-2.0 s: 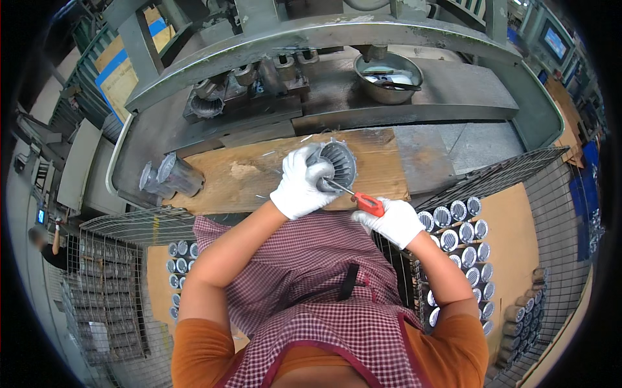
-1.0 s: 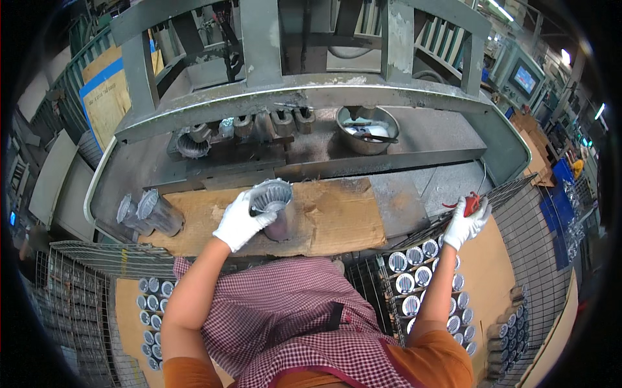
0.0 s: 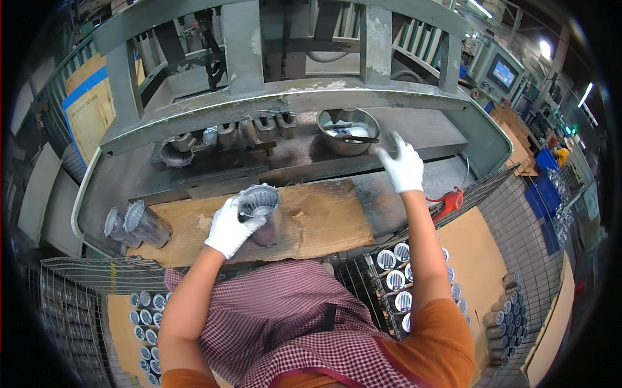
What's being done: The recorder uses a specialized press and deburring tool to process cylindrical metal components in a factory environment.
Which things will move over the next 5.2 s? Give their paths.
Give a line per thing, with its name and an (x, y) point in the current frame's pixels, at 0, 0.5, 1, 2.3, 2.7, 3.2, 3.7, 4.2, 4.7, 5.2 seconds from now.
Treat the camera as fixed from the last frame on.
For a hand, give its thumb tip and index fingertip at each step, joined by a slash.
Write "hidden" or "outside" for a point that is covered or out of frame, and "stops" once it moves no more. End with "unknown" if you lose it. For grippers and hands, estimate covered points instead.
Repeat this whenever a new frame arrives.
finned metal cylinder: (261, 211) (263, 212) (266, 212) (277, 230) (278, 237) (328, 269) (451, 323) (456, 386) (440, 386) hidden
dark-handled brush: (354, 139) (359, 139) (289, 117) (361, 139) stops
left hand: (265, 220)/(249, 201) (267, 221)/(253, 203) (269, 221)/(257, 202) (277, 276)/(262, 235) (279, 285)/(262, 244) (282, 289)/(286, 226) (249, 227)/(254, 205) (273, 221)/(289, 208) (298, 232)/(325, 223) (304, 257)/(311, 245)
right hand: (378, 152)/(394, 137) (368, 141)/(372, 139) (315, 130)/(317, 119) (383, 150)/(398, 137) (346, 207)/(348, 195) (368, 247)/(333, 250) (458, 323)/(455, 324) (457, 382)/outside (439, 381)/(442, 385) (460, 327)/(470, 322)

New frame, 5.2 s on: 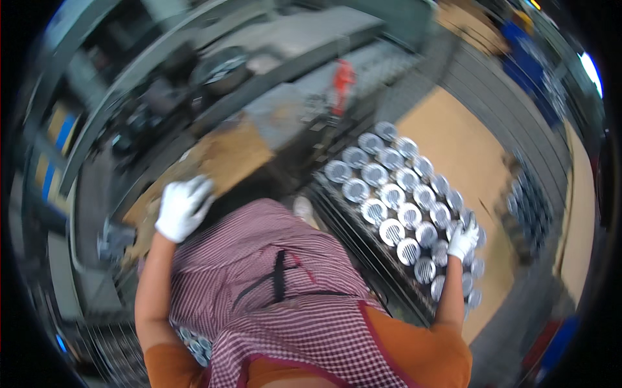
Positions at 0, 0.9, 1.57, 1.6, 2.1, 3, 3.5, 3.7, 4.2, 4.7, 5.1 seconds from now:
finned metal cylinder: (119, 238) (128, 221) (145, 204) (145, 204) (145, 204) (145, 204) (145, 204) (145, 204) (145, 204) (145, 204) (139, 200)
finned metal cylinder: hidden hidden (210, 335) (210, 335) (232, 325) (253, 331) (227, 338) (172, 336) (92, 244) (84, 230) (84, 230)
left hand: (209, 200)/(208, 187) (129, 210)/(128, 215) (173, 308)/(178, 310) (189, 315)/(193, 318) (238, 315)/(227, 324) (252, 320)/(261, 323) (223, 338)/(228, 342) (175, 339)/(178, 342) (99, 231)/(98, 241) (118, 193)/(108, 188) (179, 194)/(168, 179)
right hand: (461, 223)/(471, 214) (328, 71)/(332, 68) (316, 99)/(333, 88) (317, 98)/(334, 87) (345, 80)/(364, 69) (346, 79)/(365, 70) (334, 91)/(350, 88) (331, 92)/(344, 88) (311, 79)/(322, 75) (306, 87)/(315, 84) (298, 87)/(307, 90)

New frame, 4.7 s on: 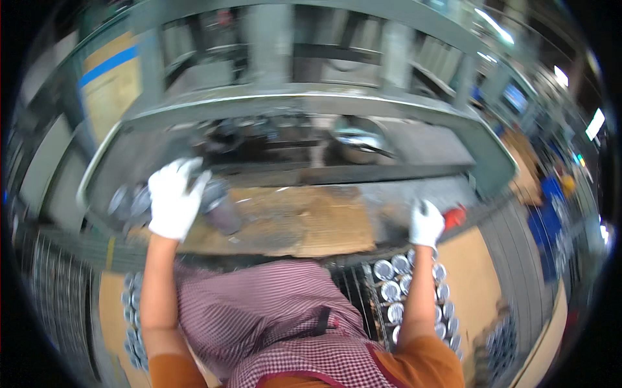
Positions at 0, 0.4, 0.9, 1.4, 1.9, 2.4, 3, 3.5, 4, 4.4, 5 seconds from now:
finned metal cylinder: hidden hidden hidden hidden hidden hidden hidden hidden (297, 124) (295, 115) (291, 184)
left hand: (207, 180)/(198, 165) (268, 225)/(267, 205) (259, 219)/(257, 198) (249, 206)/(243, 182) (246, 205)/(239, 186) (247, 205)/(240, 187) (248, 204)/(242, 184) (249, 205)/(242, 186) (248, 205)/(239, 187) (250, 205)/(241, 189) (227, 145)/(211, 141)
right hand: (419, 203)/(423, 203) (418, 202)/(420, 207) (418, 201)/(421, 208) (419, 201)/(421, 208) (418, 202)/(421, 206) (418, 201)/(421, 206) (418, 201)/(421, 206) (419, 203)/(422, 208) (407, 199)/(413, 192) (305, 120)/(314, 115) (280, 165)/(295, 163)

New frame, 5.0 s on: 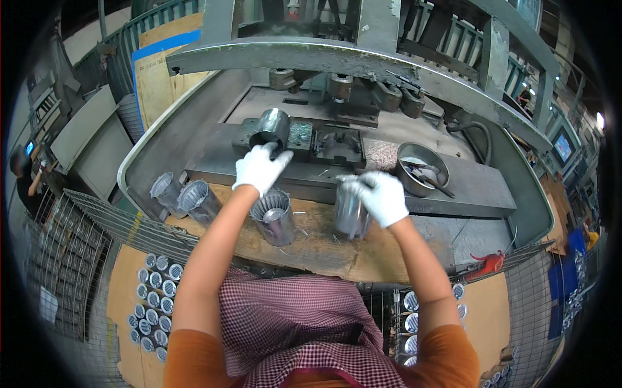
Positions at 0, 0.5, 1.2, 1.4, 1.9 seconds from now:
finned metal cylinder: (273, 216) (273, 216) (273, 216) (279, 219) (252, 180)
finned metal cylinder: (352, 207) (342, 224) stops
finned metal cylinder: (270, 132) (259, 127) (330, 131) stops
left hand: (290, 155)/(271, 147) (277, 135)/(268, 136) (310, 139)/(297, 137) (308, 192)/(275, 197) (236, 163)/(246, 161)
right hand: (345, 187)/(358, 186) (354, 213)/(364, 203) (327, 157)/(339, 157) (327, 160)/(338, 161) (430, 214)/(436, 216)

